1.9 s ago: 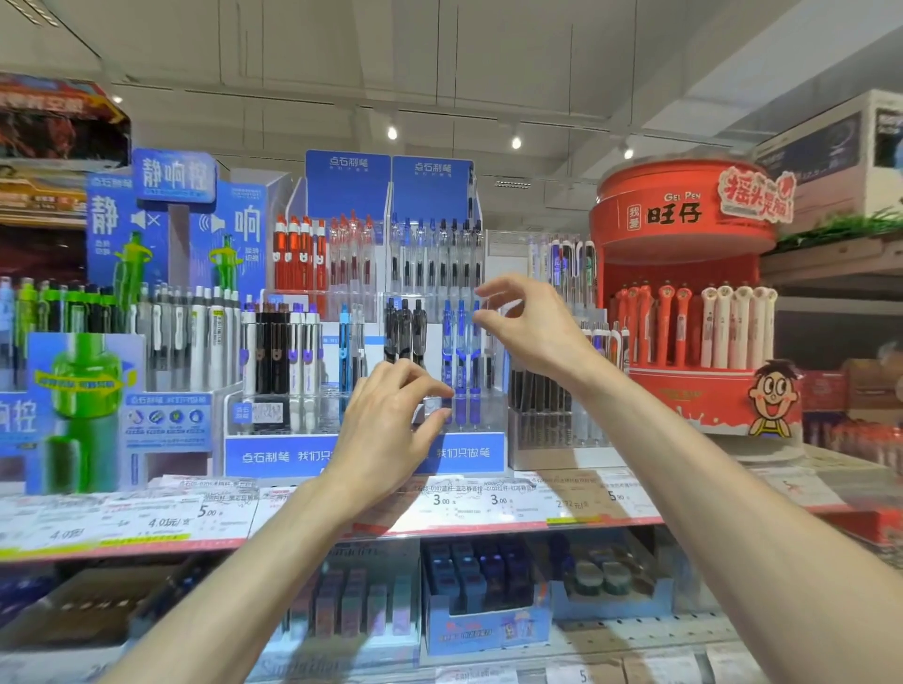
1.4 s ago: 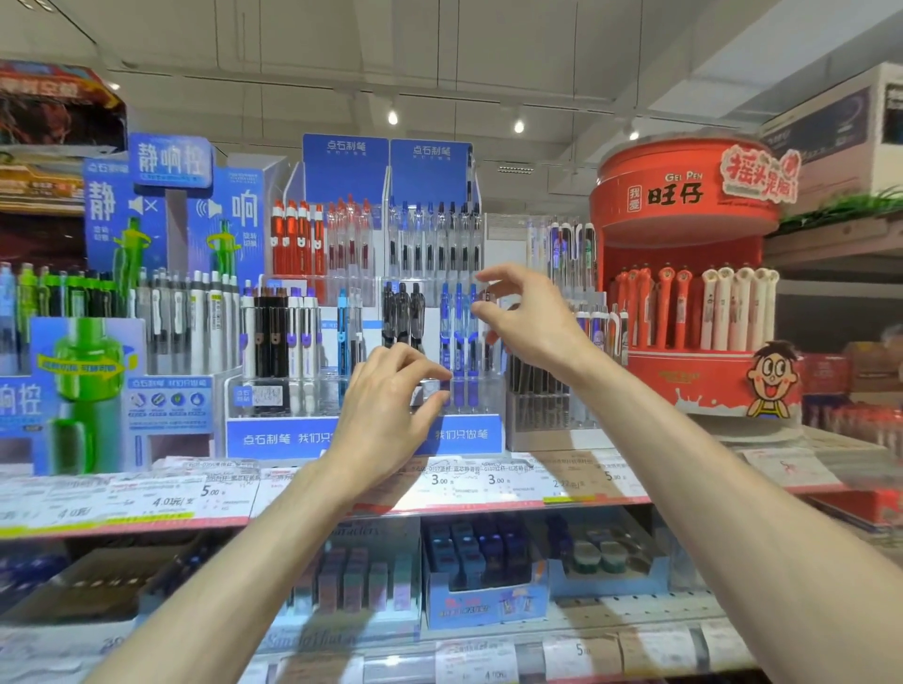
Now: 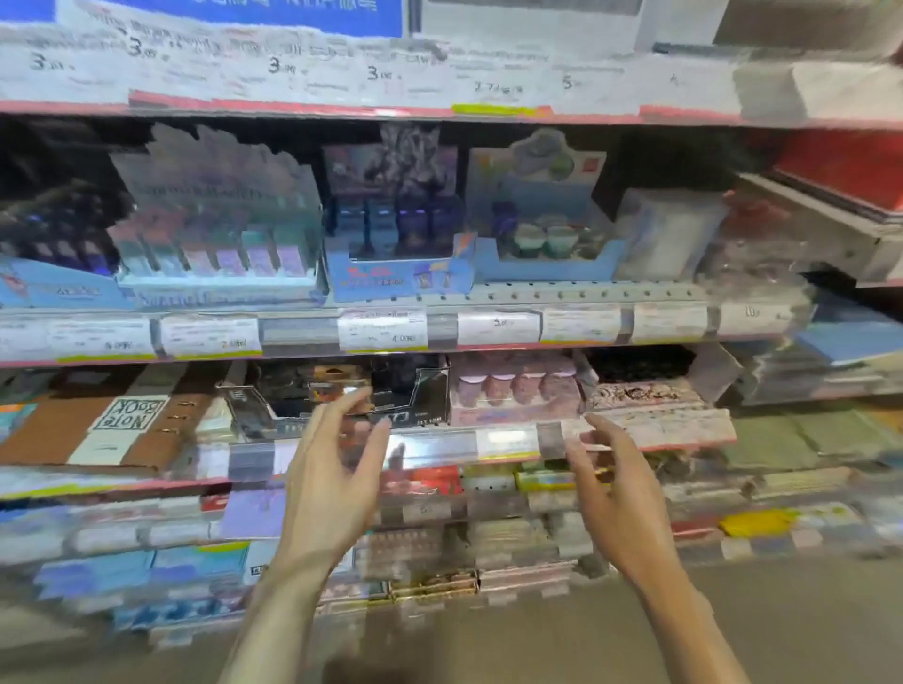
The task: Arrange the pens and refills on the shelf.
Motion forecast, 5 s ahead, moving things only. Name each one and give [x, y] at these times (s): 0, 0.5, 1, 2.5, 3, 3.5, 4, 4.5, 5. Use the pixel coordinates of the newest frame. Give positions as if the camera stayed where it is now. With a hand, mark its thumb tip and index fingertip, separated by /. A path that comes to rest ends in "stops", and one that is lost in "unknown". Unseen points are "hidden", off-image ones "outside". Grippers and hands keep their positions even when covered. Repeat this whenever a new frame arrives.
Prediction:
left hand: [384, 425]/[377, 389] [470, 347]/[459, 312] [381, 283]/[374, 248] [368, 272]/[379, 264] [368, 276]/[381, 262] [369, 278]/[381, 262] [415, 256]/[409, 228] [420, 253]/[419, 236] [416, 253]/[417, 238]
right hand: [573, 446]/[584, 415] [627, 372]/[631, 349] [534, 260]/[540, 243] [431, 216]/[428, 225] [420, 224]/[419, 217] [421, 235]/[420, 228] [562, 230]/[563, 219] [531, 202]/[527, 228] [503, 204]/[498, 205]

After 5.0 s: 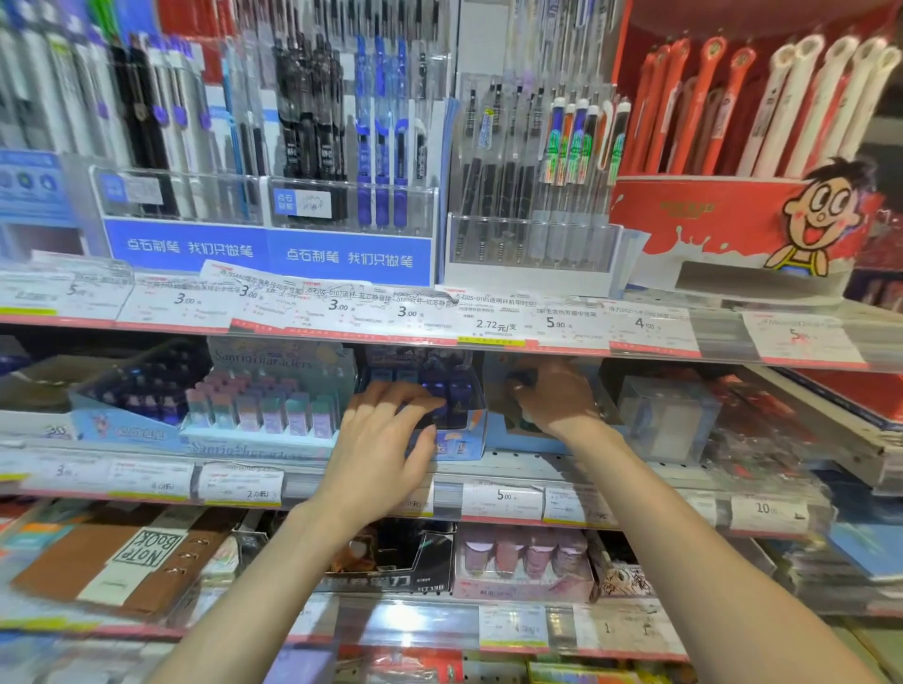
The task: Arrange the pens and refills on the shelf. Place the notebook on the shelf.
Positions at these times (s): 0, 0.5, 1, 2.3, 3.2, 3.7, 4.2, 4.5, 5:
brown leather notebook: [124, 558] [124, 558] [124, 558] [124, 558] [124, 558] [124, 558] [110, 550] [113, 551] [83, 608]
small dark blue eraser: [519, 379] [496, 382] [452, 398] [460, 403] [460, 403] [460, 403] hidden hidden hidden
left hand: [427, 429]/[432, 411] [420, 428]/[429, 409] [420, 430]/[427, 409] [370, 501]/[377, 465] outside [75, 675]/[94, 658] [3, 576]/[22, 597] [25, 569]/[36, 575] [50, 590]/[63, 585]
right hand: [513, 381]/[510, 380] [486, 384]/[493, 375] [450, 399]/[457, 404] [489, 518]/[510, 474] outside outside [183, 560]/[197, 573] [163, 572]/[204, 565] [107, 643]/[135, 645]

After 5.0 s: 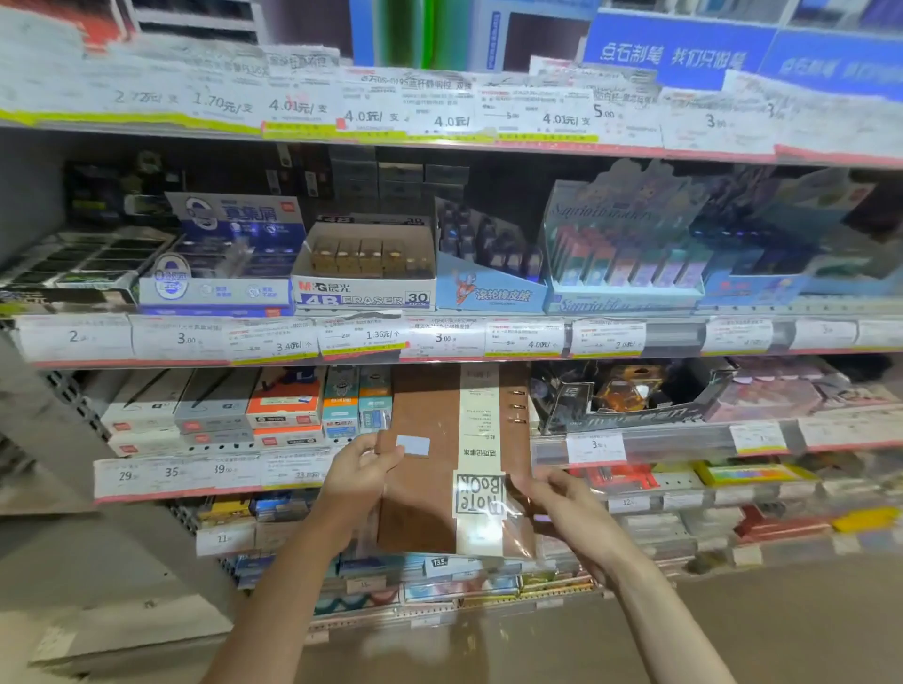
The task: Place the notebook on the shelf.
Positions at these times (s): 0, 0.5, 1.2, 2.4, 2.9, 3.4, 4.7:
brown leather notebook: [456, 458] [450, 520] [807, 586] outside outside outside outside
left hand: [400, 450]/[402, 445] [401, 528]/[390, 516] [780, 593]/[756, 557] outside outside outside outside
right hand: [513, 478]/[512, 480] [496, 527]/[504, 501] outside outside outside outside outside

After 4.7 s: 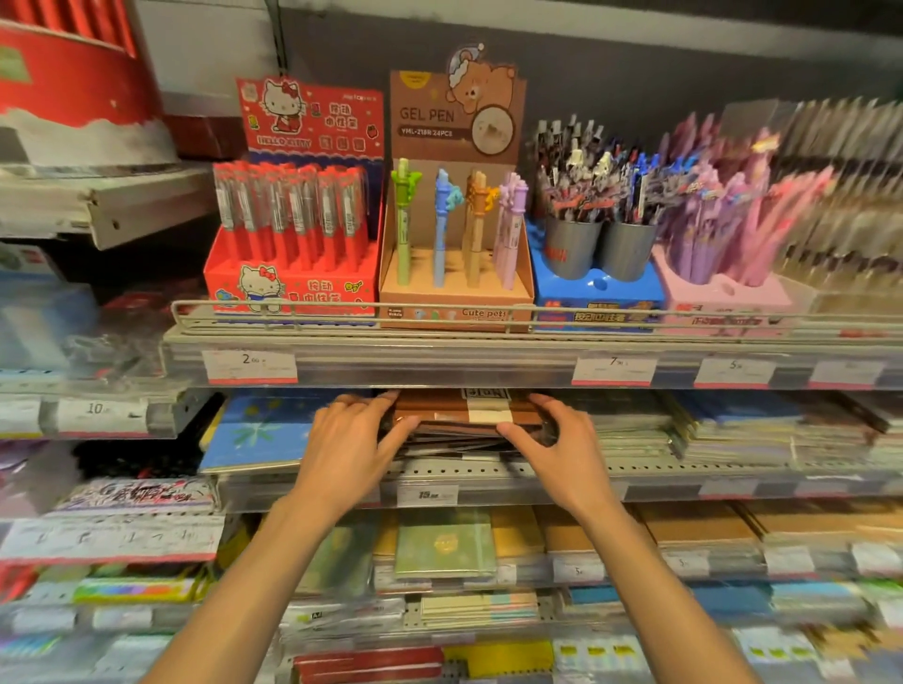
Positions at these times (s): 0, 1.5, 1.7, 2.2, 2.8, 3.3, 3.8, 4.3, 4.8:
left hand: [419, 417]/[393, 395] outside/[346, 652] outside/[258, 669] outside outside outside outside outside outside
right hand: [506, 425]/[529, 393] [462, 675]/[478, 621] outside/[406, 636] outside outside outside outside outside outside

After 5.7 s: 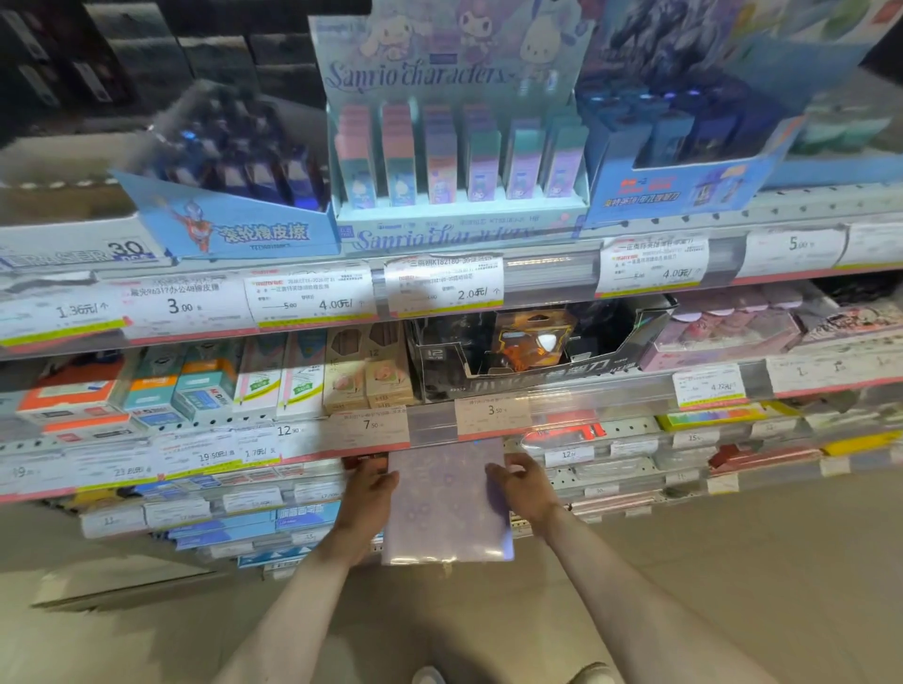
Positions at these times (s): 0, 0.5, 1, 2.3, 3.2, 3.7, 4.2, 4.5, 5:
purple floral notebook: [447, 501] [477, 511] [662, 563] outside outside outside outside outside outside
left hand: [394, 478]/[402, 473] [424, 496]/[423, 493] [612, 540]/[603, 544] outside outside outside outside outside outside
right hand: [491, 469]/[495, 470] [530, 501]/[546, 503] [723, 598]/[736, 603] outside outside outside outside outside outside

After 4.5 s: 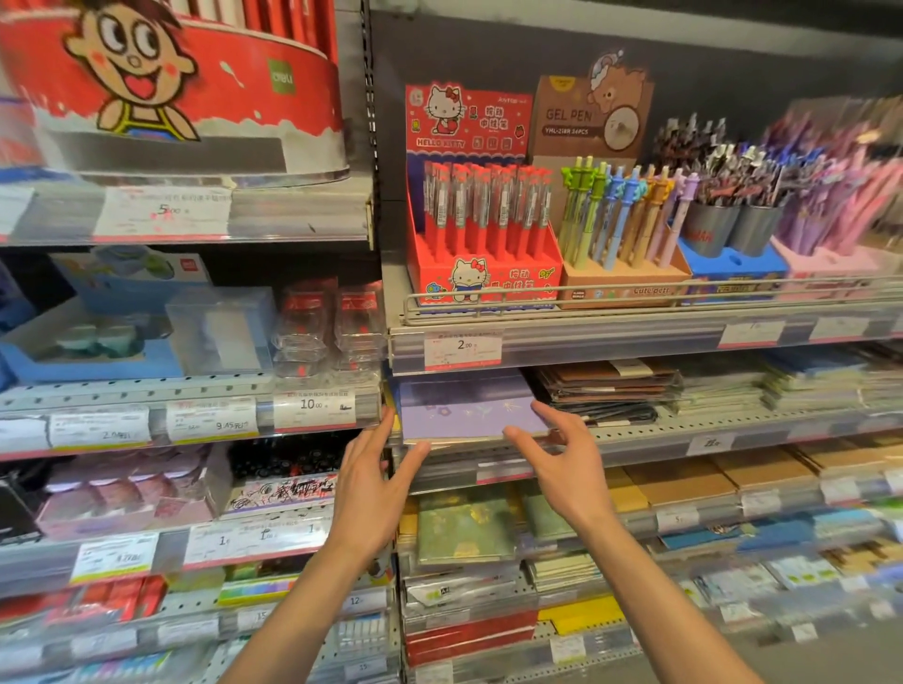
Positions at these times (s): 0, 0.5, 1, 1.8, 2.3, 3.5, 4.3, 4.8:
purple floral notebook: [466, 405] [450, 397] [446, 397] [453, 392] stops
green patterned notebook: [466, 527] [466, 527] [466, 527] [466, 527] [466, 527] [472, 557] [599, 564] [751, 532]
left hand: [423, 442]/[391, 403] [404, 423]/[398, 442] [402, 422]/[400, 442] [397, 470]/[383, 436] [404, 543]/[408, 528] [435, 539]/[424, 537] [564, 567]/[557, 564] [719, 539]/[698, 544]
right hand: [512, 428]/[530, 402] [497, 425]/[498, 403] [507, 410]/[497, 395] [504, 446]/[524, 404] [561, 551]/[573, 544] [501, 542]/[512, 565] [634, 555]/[658, 583] [789, 532]/[804, 557]

